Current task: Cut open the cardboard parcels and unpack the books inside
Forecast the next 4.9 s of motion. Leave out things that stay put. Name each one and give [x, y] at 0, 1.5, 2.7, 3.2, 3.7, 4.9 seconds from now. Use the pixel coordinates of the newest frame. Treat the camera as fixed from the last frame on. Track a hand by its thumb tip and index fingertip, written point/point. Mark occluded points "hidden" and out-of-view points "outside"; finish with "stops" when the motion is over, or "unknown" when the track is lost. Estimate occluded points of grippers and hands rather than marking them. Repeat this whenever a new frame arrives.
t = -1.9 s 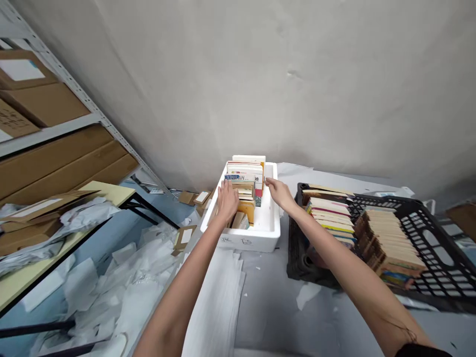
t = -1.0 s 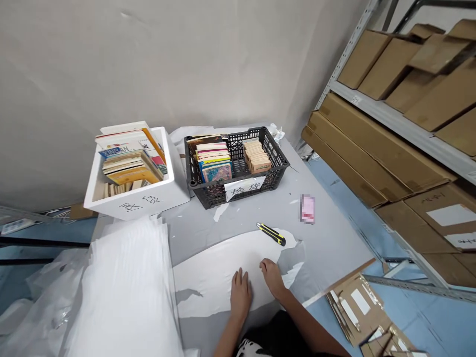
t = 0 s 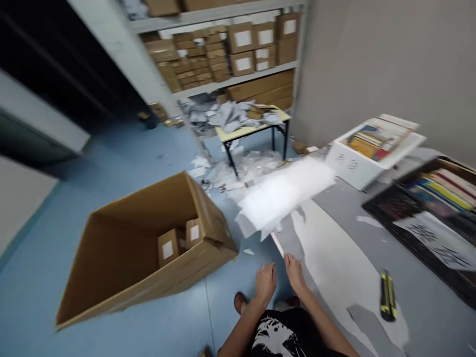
large cardboard parcel with white label: [168, 248] [168, 248] [163, 247] [170, 246] [129, 241] [260, 345]
left hand: [271, 269]/[274, 264] [152, 262]/[157, 257] unknown
right hand: [284, 251]/[281, 261] [169, 239]/[175, 248] [169, 256]/[174, 255] [178, 245]/[186, 246] [140, 241]/[154, 238] outside

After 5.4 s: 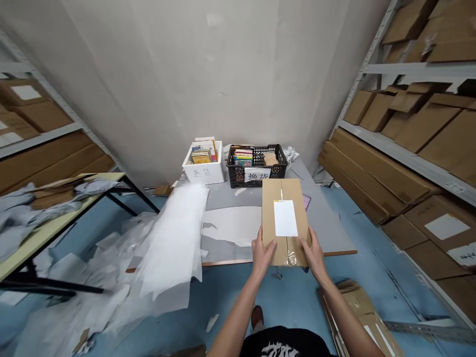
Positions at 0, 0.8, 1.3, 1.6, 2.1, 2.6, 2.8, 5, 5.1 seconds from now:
large cardboard parcel with white label: [285, 221] [290, 210] [292, 207] [286, 206] [290, 208] stops
left hand: [273, 241]/[261, 226] [283, 219]/[272, 209] [285, 215]/[275, 206] [279, 211]/[270, 204] [258, 221]/[246, 215] outside outside unknown
right hand: [301, 235]/[308, 225] [303, 212]/[311, 212] [303, 208]/[311, 206] [296, 207]/[304, 204] [266, 211]/[262, 203] outside outside outside outside

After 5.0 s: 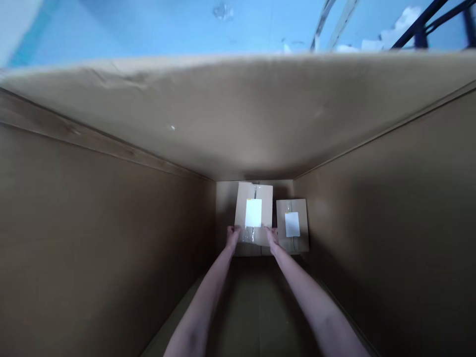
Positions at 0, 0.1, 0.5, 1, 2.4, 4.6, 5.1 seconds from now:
small cardboard parcel with white label: [254, 213] [253, 216] [260, 239] hidden hidden hidden hidden
right hand: [265, 225]/[268, 225] [265, 229]/[271, 230] [301, 315]/[309, 282] unknown

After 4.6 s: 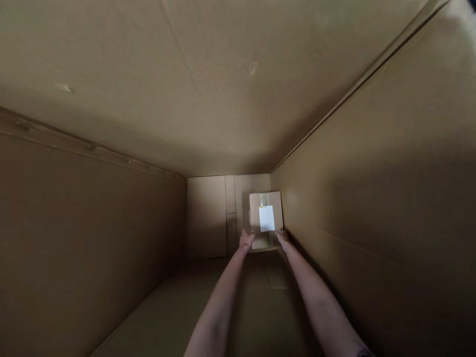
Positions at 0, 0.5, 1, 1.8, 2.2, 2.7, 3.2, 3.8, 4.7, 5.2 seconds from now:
medium cardboard parcel with white label: hidden [260, 220] [250, 222] hidden hidden hidden hidden hidden hidden hidden

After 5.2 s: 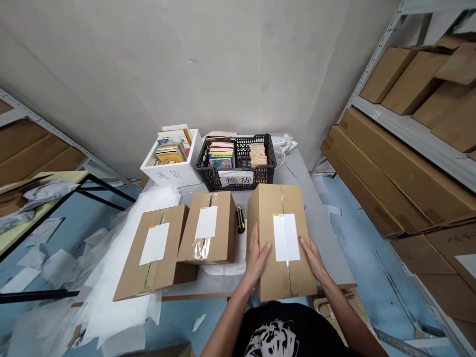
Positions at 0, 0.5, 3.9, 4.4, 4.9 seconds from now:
large cardboard parcel with white label: [282, 241] [293, 236] [298, 245] [279, 258] [259, 268]
left hand: [272, 244]/[259, 225] [277, 263]/[267, 232] [274, 297]/[273, 279] [251, 277]/[251, 260] unknown
right hand: [302, 238]/[296, 232] [323, 251]/[312, 244] [339, 254]/[316, 253] [308, 253]/[299, 244] [275, 271]/[281, 240]

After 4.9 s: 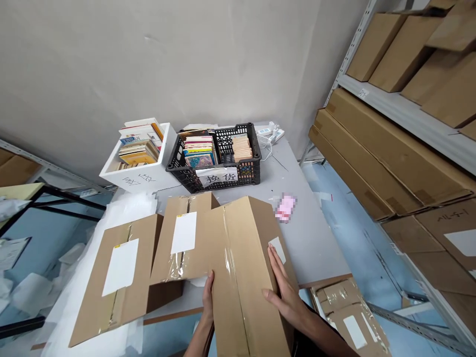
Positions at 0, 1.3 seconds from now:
large cardboard parcel with white label: [249, 278] [264, 247]
right hand: [264, 287]/[269, 248] [288, 245]/[280, 229]

